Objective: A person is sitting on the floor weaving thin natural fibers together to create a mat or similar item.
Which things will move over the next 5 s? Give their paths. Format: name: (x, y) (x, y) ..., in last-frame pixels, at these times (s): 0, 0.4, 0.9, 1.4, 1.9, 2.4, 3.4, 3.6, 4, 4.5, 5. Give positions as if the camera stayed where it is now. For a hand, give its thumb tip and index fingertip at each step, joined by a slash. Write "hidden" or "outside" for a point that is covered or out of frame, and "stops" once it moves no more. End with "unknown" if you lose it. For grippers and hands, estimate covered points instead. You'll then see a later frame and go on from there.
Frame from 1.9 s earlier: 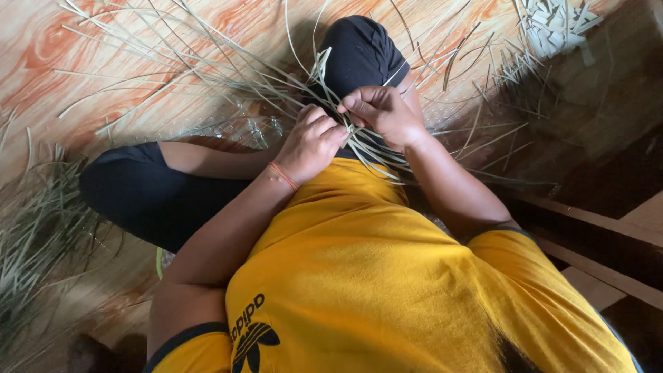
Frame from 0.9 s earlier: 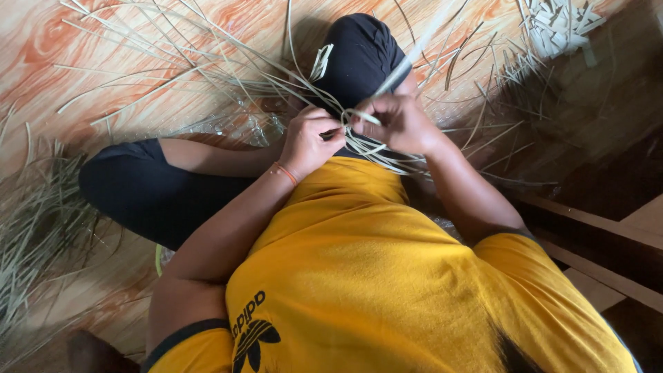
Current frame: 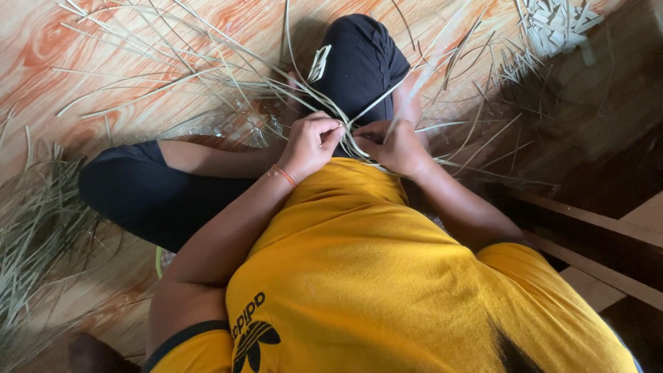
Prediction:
partly woven bundle of pale fiber strips: (346, 128) (347, 127) (345, 126) (334, 121) (331, 122) (333, 121) (330, 120) (332, 121) stops
left hand: (342, 132)/(341, 132) (341, 130)/(342, 129) (339, 130)/(340, 130) (331, 127)/(328, 131) (330, 124)/(326, 130) (329, 127)/(328, 129) (326, 124)/(328, 131) (329, 125)/(328, 131) stops
right hand: (359, 146)/(356, 136) (351, 144)/(355, 137) (356, 113)/(350, 80) (351, 120)/(346, 114) (349, 118)/(344, 113) (347, 114)/(343, 115) (360, 118)/(355, 113) (362, 126)/(355, 121) (353, 112)/(343, 107) (334, 113)/(331, 110) (333, 117)/(326, 110)

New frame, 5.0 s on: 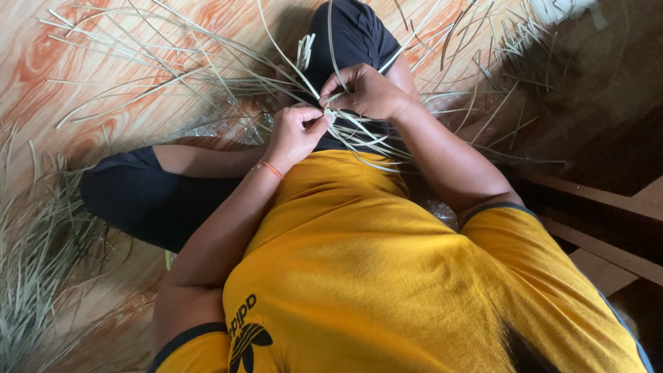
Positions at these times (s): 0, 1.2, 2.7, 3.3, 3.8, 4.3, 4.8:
left hand: (327, 120)/(323, 122) (329, 121)/(326, 124) (327, 118)/(328, 118) (327, 114)/(324, 125) (322, 109)/(323, 121) stops
right hand: (329, 108)/(322, 101) (347, 121)/(345, 115) (341, 100)/(342, 101) (335, 106)/(328, 100) (345, 103)/(338, 99) (344, 109)/(338, 99) (354, 110)/(348, 104)

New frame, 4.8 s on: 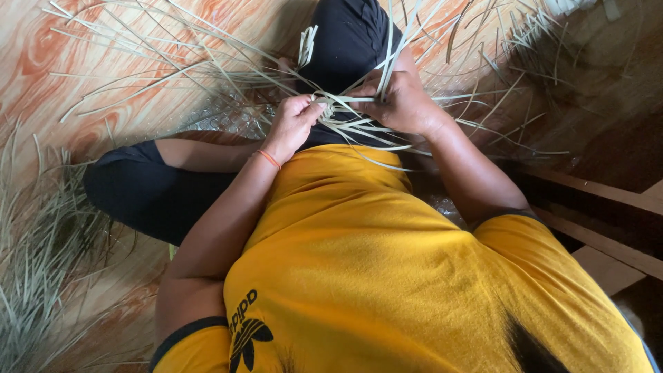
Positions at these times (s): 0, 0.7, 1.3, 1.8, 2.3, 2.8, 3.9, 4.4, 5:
partly woven bundle of pale fiber strips: (325, 106) (327, 106) (328, 105) (328, 111) (327, 107) (327, 101) (335, 110) (344, 110) (344, 104)
left hand: (322, 105)/(323, 119) (324, 105)/(323, 120) (328, 105)/(328, 112) (325, 109)/(326, 117) (327, 108)/(324, 116) (330, 105)/(322, 112) (313, 106)/(304, 126) (342, 99)/(330, 117) (343, 95)/(331, 114)
right hand: (356, 105)/(350, 99) (357, 102)/(347, 91) (351, 102)/(340, 91) (350, 141)/(351, 135) (486, 63)/(487, 40) (329, 152)/(328, 124) (345, 121)/(342, 122) (347, 125)/(347, 126) (371, 128)/(361, 108)

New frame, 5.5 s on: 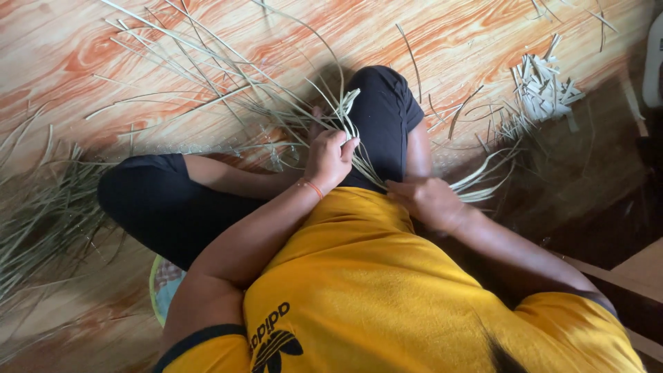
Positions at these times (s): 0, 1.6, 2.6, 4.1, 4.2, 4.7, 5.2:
left hand: (360, 140)/(344, 150) (338, 123)/(325, 136) (339, 143)/(338, 147) (338, 145)/(344, 144) (338, 144)/(344, 144) (342, 144)/(343, 144) (341, 140)/(346, 139)

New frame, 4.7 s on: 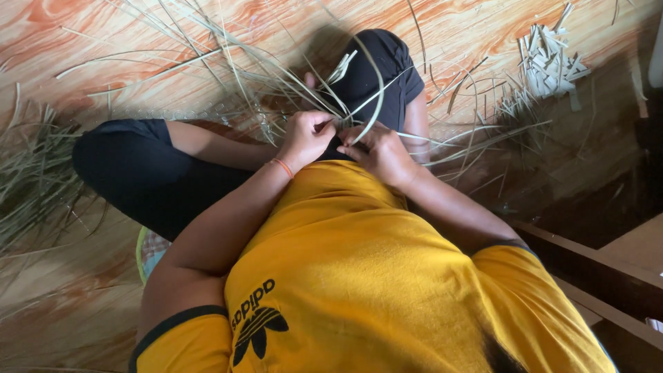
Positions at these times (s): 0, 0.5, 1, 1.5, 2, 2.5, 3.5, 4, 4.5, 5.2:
left hand: (337, 125)/(338, 126) (336, 120)/(341, 120) (336, 120)/(342, 120) (337, 121)/(343, 119) (339, 126)/(343, 126) (334, 124)/(339, 127) (350, 126)/(349, 131) (352, 128)/(346, 133) (342, 126)/(344, 127) (344, 130)/(345, 129)
right hand: (341, 151)/(346, 146) (402, 115)/(406, 118) (351, 134)/(347, 130) (349, 140)/(351, 132) (351, 96)/(345, 105) (352, 130)/(353, 117) (346, 119)/(340, 108) (347, 115)/(344, 113) (344, 109)/(351, 114) (334, 116)/(336, 112)

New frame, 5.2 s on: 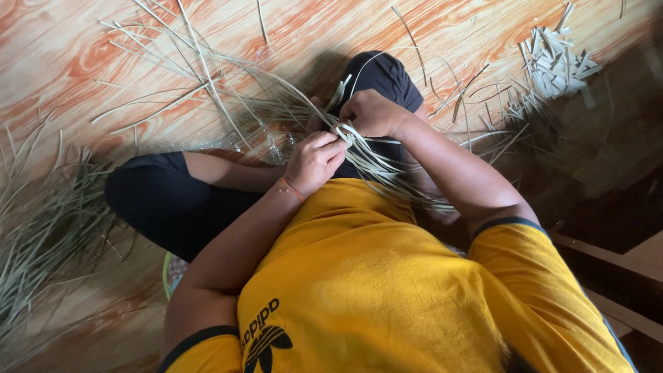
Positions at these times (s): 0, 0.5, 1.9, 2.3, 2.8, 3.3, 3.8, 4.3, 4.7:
partly woven bundle of pale fiber strips: (346, 136) (346, 141) (343, 142) (344, 145) (346, 142) (349, 138) (350, 139) (348, 150) (346, 148)
left hand: (347, 146)/(349, 144) (342, 142)/(341, 149) (345, 149)/(339, 156) (339, 146)/(342, 147) (344, 141)/(342, 144) (346, 138)/(345, 141) (349, 137)/(346, 144) (225, 76)/(219, 80) (319, 133)/(313, 141)
right hand: (338, 131)/(341, 127) (344, 132)/(341, 126) (343, 136)/(347, 125) (354, 181)/(369, 186) (400, 130)/(384, 131) (506, 127)/(485, 131) (355, 165)/(351, 161) (359, 166)/(353, 164) (355, 159)/(352, 160)

